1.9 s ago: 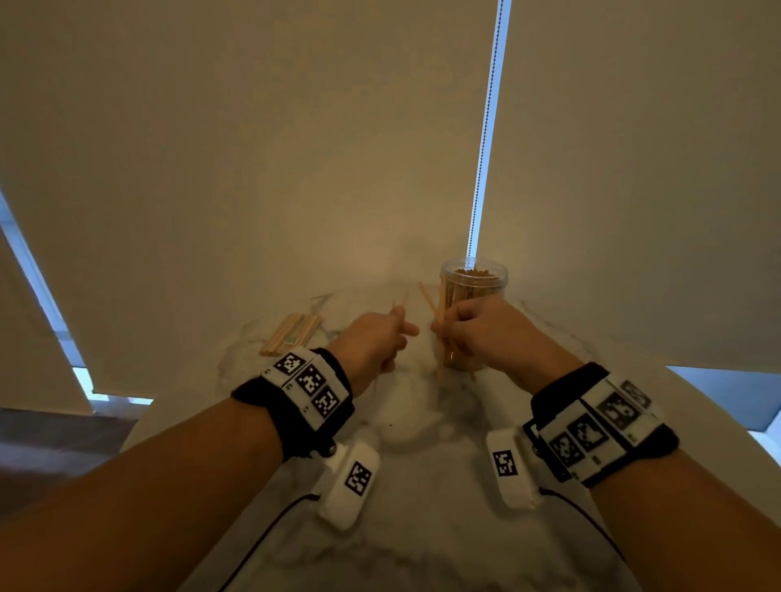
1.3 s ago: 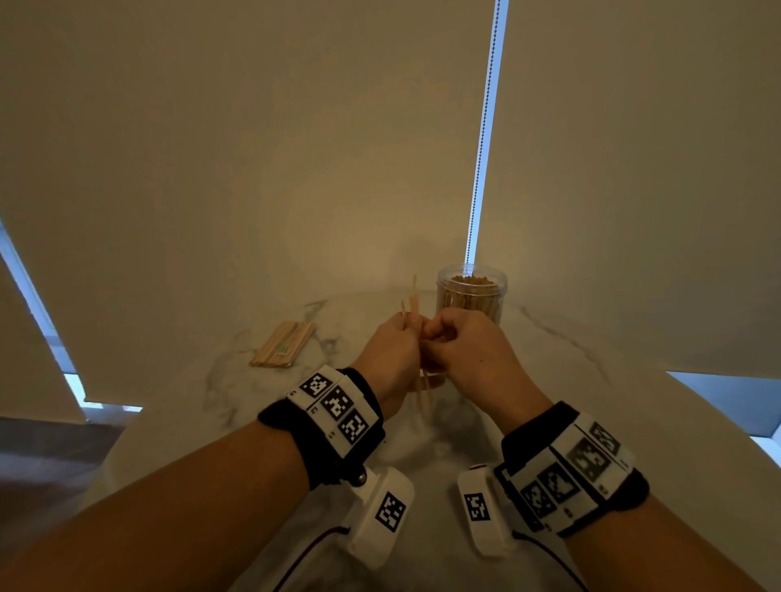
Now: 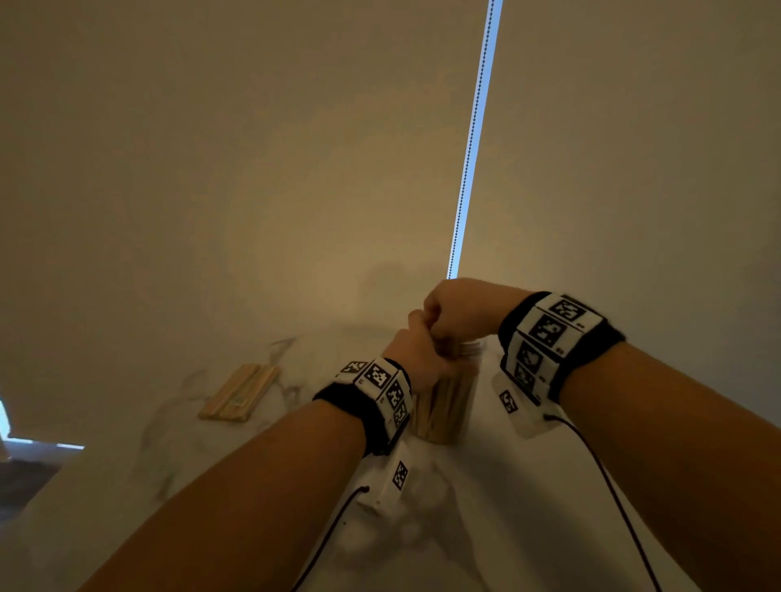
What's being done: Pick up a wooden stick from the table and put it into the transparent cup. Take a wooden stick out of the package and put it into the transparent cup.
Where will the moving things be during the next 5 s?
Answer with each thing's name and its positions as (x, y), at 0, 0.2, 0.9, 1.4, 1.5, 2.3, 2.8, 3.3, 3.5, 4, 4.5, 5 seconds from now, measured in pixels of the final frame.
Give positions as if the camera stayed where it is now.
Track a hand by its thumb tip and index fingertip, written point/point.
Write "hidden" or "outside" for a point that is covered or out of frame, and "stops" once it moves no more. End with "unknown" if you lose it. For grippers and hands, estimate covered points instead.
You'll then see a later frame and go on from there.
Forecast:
clear plastic stick package: (240, 392) (240, 392) (240, 392) (275, 394) (282, 394) (345, 397) (332, 369) (343, 382) (343, 397) (328, 367) (300, 344) (351, 338)
bundle of wooden sticks: (240, 392) (240, 392) (240, 392) (275, 394) (282, 394) (345, 397) (332, 369) (343, 382) (343, 397) (328, 367) (303, 345) (368, 354)
left hand: (472, 371)/(427, 320) (466, 370)/(421, 314) (469, 370)/(418, 312) (335, 383)/(307, 359) (288, 388)/(263, 370) (347, 372)/(358, 356) (339, 334)/(347, 334) (353, 353)/(359, 352) (348, 369)/(357, 369) (328, 337)/(337, 338) (273, 311)/(281, 306) (306, 275)/(329, 277)
right hand: (435, 327)/(434, 329) (435, 324)/(439, 321) (442, 321)/(439, 320) (430, 324)/(435, 332) (425, 316)/(435, 327) (384, 399)/(372, 382) (359, 382)/(356, 373) (360, 394)/(365, 392) (356, 406)/(363, 405) (329, 396)/(323, 358) (376, 348)/(375, 375) (394, 363)/(364, 373)

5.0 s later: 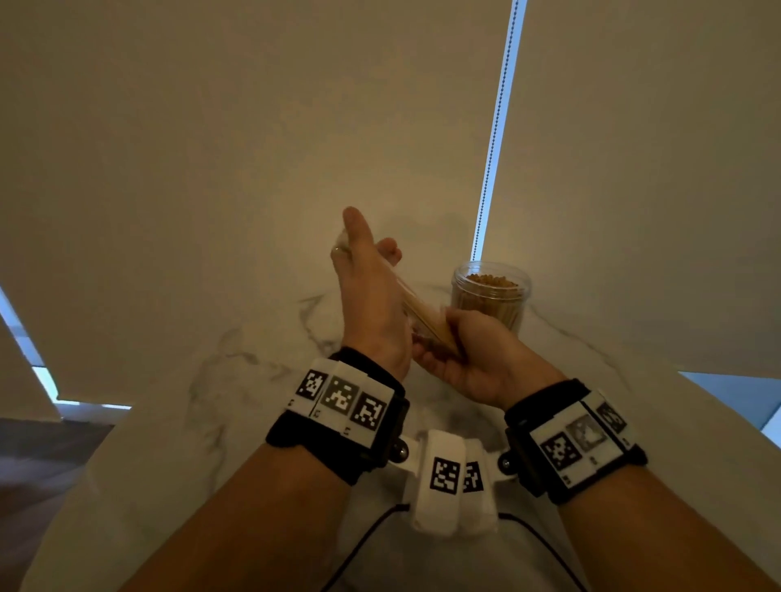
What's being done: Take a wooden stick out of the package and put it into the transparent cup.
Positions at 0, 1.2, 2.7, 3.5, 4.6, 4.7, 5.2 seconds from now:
clear plastic stick package: (393, 287) (381, 256) (363, 233) (345, 295) hidden hidden hidden
bundle of wooden sticks: (410, 303) (413, 299) (424, 294) (447, 269) (422, 303) (426, 302) (495, 259)
left hand: (351, 216)/(371, 220) (343, 215)/(381, 230) (355, 210)/(364, 215) (373, 252)/(349, 272) (407, 247)/(400, 290) (414, 243)/(402, 284) (385, 232)/(398, 253)
right hand: (439, 310)/(408, 322) (447, 319)/(425, 321) (444, 315)/(425, 324) (471, 282)/(470, 308) (426, 326)/(448, 325) (439, 323)/(458, 329) (493, 285)/(520, 311)

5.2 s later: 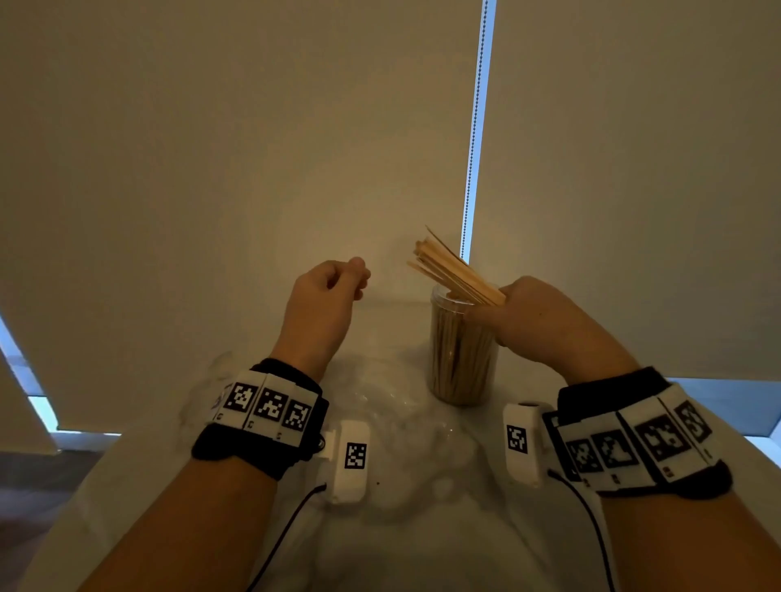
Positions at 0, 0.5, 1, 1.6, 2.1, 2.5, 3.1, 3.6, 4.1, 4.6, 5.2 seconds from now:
bundle of wooden sticks: (463, 277) (485, 268) (487, 280) (480, 279) (478, 286) (483, 288) (474, 293) stops
left hand: (357, 255)/(371, 274) (428, 238)/(431, 259) (447, 265)/(460, 277) (443, 272)/(457, 290) (442, 269)/(452, 288) (441, 280)/(455, 288) (439, 276)/(447, 282) (437, 282)/(448, 288) (440, 279)/(448, 288) (443, 263)/(452, 282) (439, 279)/(450, 288)
right hand: (462, 301)/(489, 326) (492, 248)/(550, 301) (482, 253)/(520, 250) (454, 250)/(490, 244) (452, 262)/(473, 252) (457, 274)/(475, 261) (453, 272)/(467, 262) (459, 283)/(462, 256) (452, 286)/(460, 284) (487, 270)/(475, 266) (466, 276)/(466, 281)

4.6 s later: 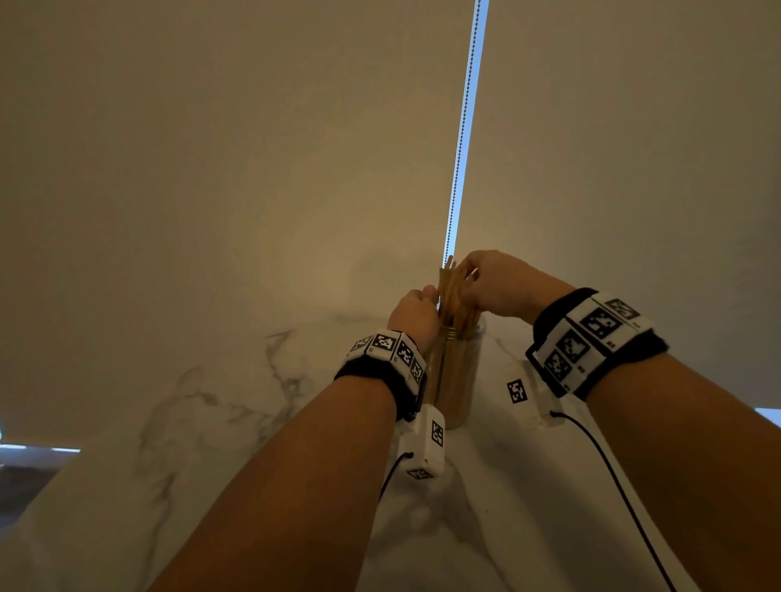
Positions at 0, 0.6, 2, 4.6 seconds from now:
left hand: (425, 285)/(434, 304) (421, 301)/(432, 310) (425, 309)/(430, 314) (426, 315)/(430, 318)
right hand: (469, 295)/(457, 290) (448, 300)/(448, 304) (430, 294)/(431, 295) (441, 302)/(447, 306)

